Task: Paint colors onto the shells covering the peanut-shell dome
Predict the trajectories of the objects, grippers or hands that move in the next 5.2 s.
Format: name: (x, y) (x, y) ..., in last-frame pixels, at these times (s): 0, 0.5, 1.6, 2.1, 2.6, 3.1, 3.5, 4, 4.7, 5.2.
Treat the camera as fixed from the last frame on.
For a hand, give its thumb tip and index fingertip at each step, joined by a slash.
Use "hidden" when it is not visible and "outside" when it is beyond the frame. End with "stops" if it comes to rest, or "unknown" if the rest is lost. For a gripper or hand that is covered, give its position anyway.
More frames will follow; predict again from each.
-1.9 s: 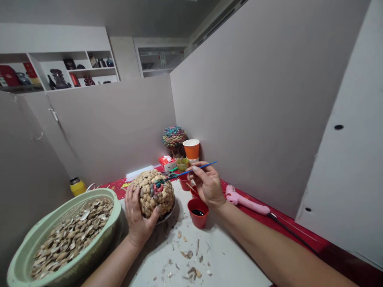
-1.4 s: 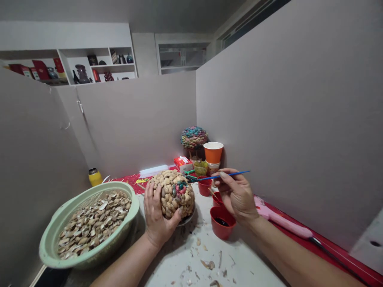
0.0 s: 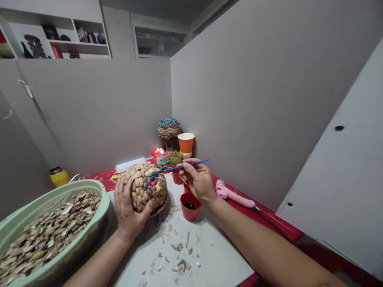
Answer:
right hand: (184, 164)/(184, 163) (182, 164)/(182, 163) (181, 164)/(180, 163) (189, 158)/(189, 157) (189, 156)/(191, 159) (191, 156)/(191, 159) (191, 156)/(192, 159) (190, 156)/(192, 159) stops

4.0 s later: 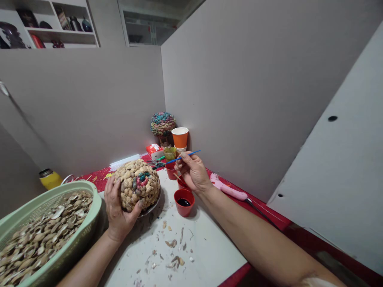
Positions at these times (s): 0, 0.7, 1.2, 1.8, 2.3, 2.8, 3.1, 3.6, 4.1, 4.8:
blue paintbrush: (177, 159) (177, 161) (177, 161) (177, 161) (178, 162) (176, 164) (173, 167) stops
peanut-shell dome: (136, 187) (136, 189) (136, 189) (134, 188) (136, 189) (136, 188) (137, 191) (135, 190) (136, 191) (132, 194)
right hand: (181, 154)/(184, 157) (182, 155)/(183, 158) (180, 156)/(182, 158) (180, 158)/(182, 160) (180, 157)/(183, 159) (181, 159)/(182, 160) (179, 161)/(181, 162) (172, 167)/(174, 167) (173, 166)/(175, 166) (174, 166)/(178, 164)

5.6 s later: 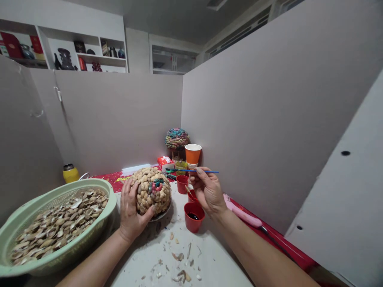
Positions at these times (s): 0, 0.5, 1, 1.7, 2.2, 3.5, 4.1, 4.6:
blue paintbrush: (193, 171) (194, 172) (200, 170) (194, 172) (195, 180) (188, 174) (190, 175) (187, 175)
left hand: (151, 203)/(138, 183) (152, 203)/(139, 181) (151, 200)/(137, 178) (151, 203)/(137, 178) (154, 211)/(136, 182) (149, 205)/(133, 180) stops
right hand: (197, 170)/(199, 170) (200, 171)/(199, 170) (205, 167)/(201, 169) (200, 167)/(198, 171) (198, 177)/(195, 179) (186, 172)/(185, 176) stops

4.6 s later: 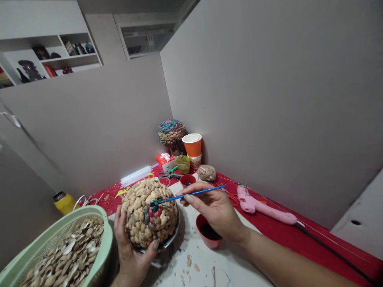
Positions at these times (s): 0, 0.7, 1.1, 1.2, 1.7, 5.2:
blue paintbrush: (188, 195) (196, 186) (192, 188) (194, 188) (187, 193) (190, 170)
right hand: (186, 195)/(184, 193) (191, 187)/(191, 186) (195, 185)/(192, 186) (195, 187)/(193, 188) (190, 191)/(190, 192) (192, 189)/(182, 172)

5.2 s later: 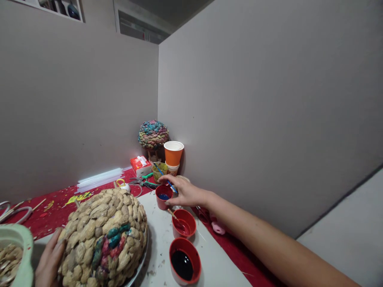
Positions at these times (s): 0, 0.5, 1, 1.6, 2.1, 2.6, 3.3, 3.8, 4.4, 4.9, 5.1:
blue paintbrush: (168, 181) (173, 183) (225, 189) (206, 202) (200, 211) (193, 214) (196, 209) (201, 205) (205, 205) (189, 188) (154, 192)
right hand: (166, 204)/(158, 183) (167, 199)/(161, 180) (222, 183)/(206, 185) (208, 195)/(207, 203) (199, 205)/(202, 214) (190, 208)/(196, 218) (191, 199)/(196, 207) (200, 192)/(203, 201) (204, 195)/(210, 200) (193, 175)/(196, 181) (160, 177)/(165, 182)

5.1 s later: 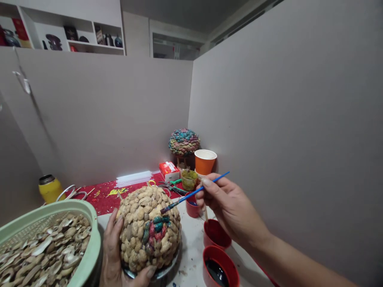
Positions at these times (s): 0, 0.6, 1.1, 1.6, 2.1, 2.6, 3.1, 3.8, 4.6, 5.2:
blue paintbrush: (196, 191) (182, 193) (184, 194) (180, 195) (188, 190) (183, 195) (192, 189) (188, 191) (182, 193) (183, 192)
right hand: (203, 178)/(204, 184) (187, 180)/(190, 185) (192, 182)/(192, 187) (186, 186)/(189, 190) (193, 182)/(196, 186) (188, 187)/(191, 191) (195, 182)/(198, 185) (194, 182)/(197, 186) (187, 184)/(188, 185) (188, 184)/(189, 184)

